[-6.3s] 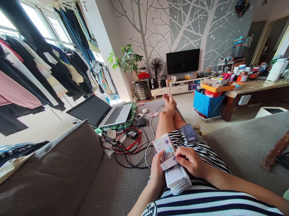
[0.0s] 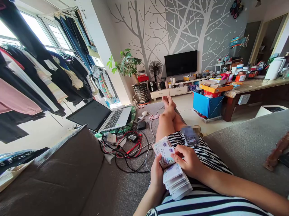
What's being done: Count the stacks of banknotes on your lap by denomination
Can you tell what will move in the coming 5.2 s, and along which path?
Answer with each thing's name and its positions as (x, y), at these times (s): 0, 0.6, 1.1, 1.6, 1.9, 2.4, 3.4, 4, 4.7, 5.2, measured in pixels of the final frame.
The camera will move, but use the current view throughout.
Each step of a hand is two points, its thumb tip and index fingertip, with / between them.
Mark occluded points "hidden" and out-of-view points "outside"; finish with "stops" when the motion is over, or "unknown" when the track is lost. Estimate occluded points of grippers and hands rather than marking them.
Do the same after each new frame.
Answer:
right hand: (172, 154)/(177, 159) (172, 152)/(177, 157) (172, 151)/(175, 156) (173, 164)/(172, 168) (176, 173)/(175, 177) (177, 177)/(177, 179) (178, 179)/(179, 179) stops

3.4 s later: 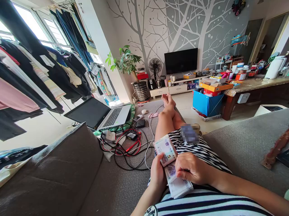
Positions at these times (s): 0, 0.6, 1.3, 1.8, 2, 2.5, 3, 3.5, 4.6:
right hand: (178, 177)/(178, 177) (177, 176)/(179, 177) (176, 175)/(180, 178) (177, 177)/(178, 178) (177, 178)/(178, 178) (174, 172)/(180, 173) (172, 151)/(179, 157) (173, 162)/(177, 165) (177, 174)/(176, 175)

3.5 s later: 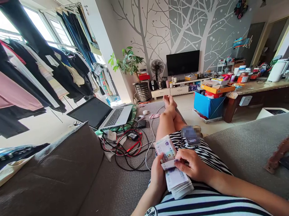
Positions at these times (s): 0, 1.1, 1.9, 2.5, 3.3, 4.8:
right hand: (175, 164)/(178, 166) (179, 175)/(178, 177) (179, 179)/(179, 182) (179, 180)/(181, 182) (178, 162)/(184, 167) (176, 153)/(179, 156)

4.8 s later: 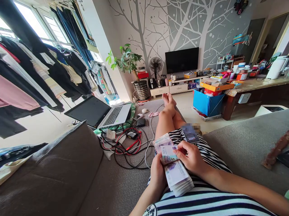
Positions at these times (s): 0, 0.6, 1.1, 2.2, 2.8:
right hand: (175, 151)/(178, 154) (175, 161)/(175, 163) (178, 167)/(177, 171) (179, 168)/(178, 174) (176, 154)/(183, 160)

